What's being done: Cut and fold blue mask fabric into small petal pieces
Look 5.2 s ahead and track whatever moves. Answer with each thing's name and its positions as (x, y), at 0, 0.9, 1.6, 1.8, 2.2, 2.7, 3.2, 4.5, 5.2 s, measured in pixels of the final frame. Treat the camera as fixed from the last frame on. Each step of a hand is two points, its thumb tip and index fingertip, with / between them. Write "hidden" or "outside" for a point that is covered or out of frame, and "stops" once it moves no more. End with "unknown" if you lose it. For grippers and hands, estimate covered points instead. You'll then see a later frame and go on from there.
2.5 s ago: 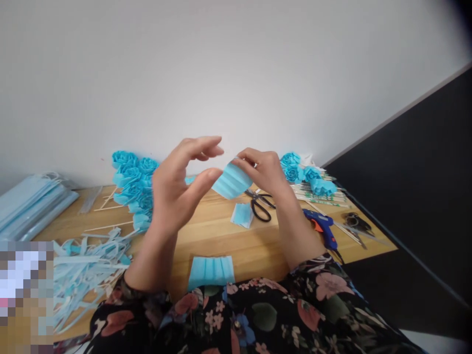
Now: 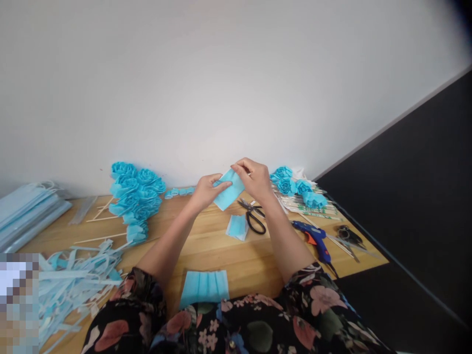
blue pleated mask fabric piece: (229, 189) (227, 196) (214, 172) (213, 178) (205, 176) (195, 172) (189, 165) (183, 163) (198, 171)
black-handled scissors: (253, 215) (253, 215) (253, 215) (253, 215) (256, 223) (255, 222) (268, 217) (188, 228) (222, 222)
left hand: (233, 183)/(224, 189) (229, 183)/(229, 179) (209, 162)/(207, 169) (206, 163)/(203, 173) (196, 159)/(196, 167) (182, 159)/(185, 164) (175, 156)/(178, 155) (168, 150)/(174, 156) (185, 159)/(188, 166)
right hand: (234, 165)/(234, 174) (226, 173)/(226, 174) (212, 187)/(213, 189) (208, 195)/(211, 201) (249, 207)/(247, 209) (257, 221)/(254, 208) (261, 200)/(254, 189) (214, 203)/(200, 202) (225, 202)/(210, 203)

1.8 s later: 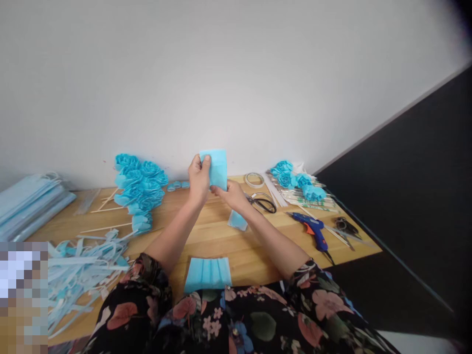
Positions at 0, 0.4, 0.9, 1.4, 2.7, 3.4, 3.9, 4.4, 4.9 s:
blue pleated mask fabric piece: (216, 169) (209, 167) (200, 162) (192, 156) (187, 154) (202, 162) stops
black-handled scissors: (260, 203) (259, 210) (257, 210) (271, 202) (202, 204) (231, 202) (230, 205) stops
left hand: (209, 154)/(207, 164) (200, 149)/(199, 159) (187, 149)/(189, 154) (179, 147)/(182, 146) (173, 140)/(178, 147) (189, 150)/(192, 157) (188, 148)/(191, 155) (186, 149)/(188, 157) (185, 148)/(187, 156)
right hand: (211, 186)/(213, 192) (250, 198)/(248, 200) (258, 212)/(255, 200) (264, 189)/(256, 180) (218, 192)/(204, 192) (229, 192)/(214, 193) (230, 192)/(214, 195) stops

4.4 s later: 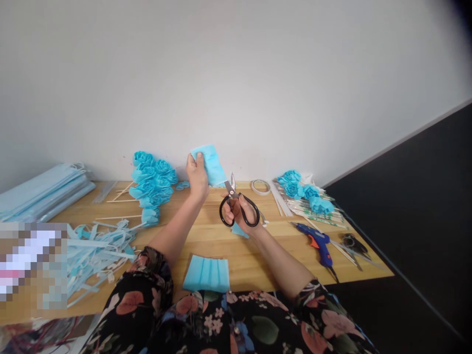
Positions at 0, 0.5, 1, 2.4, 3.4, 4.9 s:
left hand: (199, 151)/(200, 159) (198, 150)/(198, 158) (196, 149)/(197, 157) (209, 154)/(208, 164) (196, 148)/(196, 155) (192, 152)/(196, 160)
right hand: (240, 194)/(223, 196) (238, 196)/(222, 199) (234, 197)/(221, 200) (241, 196)/(222, 196) (229, 195)/(225, 188) (224, 199)/(219, 194)

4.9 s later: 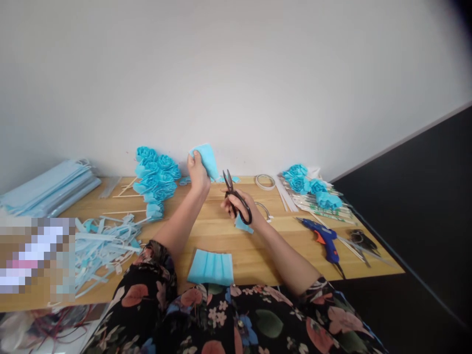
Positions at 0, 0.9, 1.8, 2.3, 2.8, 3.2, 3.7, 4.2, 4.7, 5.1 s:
blue pleated mask fabric piece: (206, 160) (203, 159) (203, 159) (203, 159) (203, 159) (207, 160) (213, 162) (215, 164) stops
left hand: (194, 147)/(198, 155) (192, 147)/(196, 154) (192, 146)/(196, 153) (192, 147)/(197, 154) (193, 146)/(198, 153) (195, 148)/(200, 157) (199, 150)/(203, 159) (202, 152)/(206, 159) stops
right hand: (228, 195)/(222, 190) (226, 200)/(214, 198) (226, 200)/(216, 198) (227, 200)/(216, 197) (226, 200)/(216, 198) (229, 198)/(218, 196) (232, 193)/(225, 183) (236, 189)/(226, 179) (238, 189)/(225, 186) (239, 189)/(228, 178)

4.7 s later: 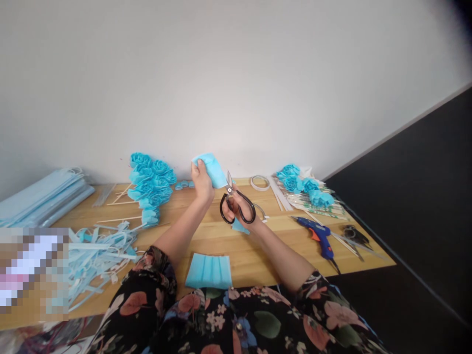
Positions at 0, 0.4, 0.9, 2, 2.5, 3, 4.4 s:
blue pleated mask fabric piece: (212, 170) (211, 169) (212, 167) (208, 163) (207, 161) (225, 172) (237, 179)
black-handled scissors: (235, 200) (235, 201) (235, 199) (238, 196) (240, 195) (257, 182) (265, 180)
left hand: (198, 156)/(203, 165) (198, 156)/(202, 165) (202, 153)/(204, 159) (215, 158)/(211, 159) (209, 154)/(208, 158) (230, 168)/(226, 167) (230, 170)/(224, 174)
right hand: (232, 190)/(220, 189) (233, 191)/(223, 181) (232, 192)/(222, 179) (236, 191)/(224, 177) (235, 191)/(229, 174) (245, 180)/(251, 164) (253, 177)/(260, 166)

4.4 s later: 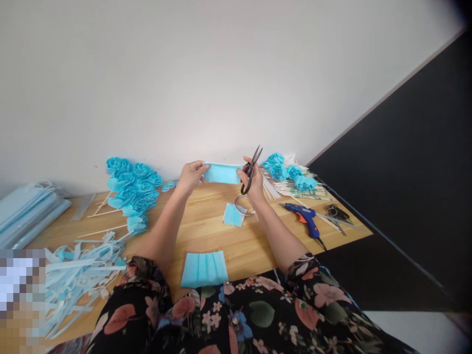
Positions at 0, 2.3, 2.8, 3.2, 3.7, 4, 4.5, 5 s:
blue pleated mask fabric piece: (222, 174) (185, 163) (187, 163) (188, 163) (192, 164) (195, 166) (200, 168) (201, 168)
black-handled scissors: (250, 171) (221, 192) (219, 198) (219, 199) (220, 196) stops
left hand: (214, 165)/(209, 170) (177, 149)/(183, 163) unknown
right hand: (238, 170)/(243, 158) (213, 190)/(205, 189) (213, 193)/(200, 197) (211, 194)/(199, 198) (216, 189)/(203, 194) (216, 188)/(203, 193) (218, 185)/(206, 189) (219, 186)/(208, 191)

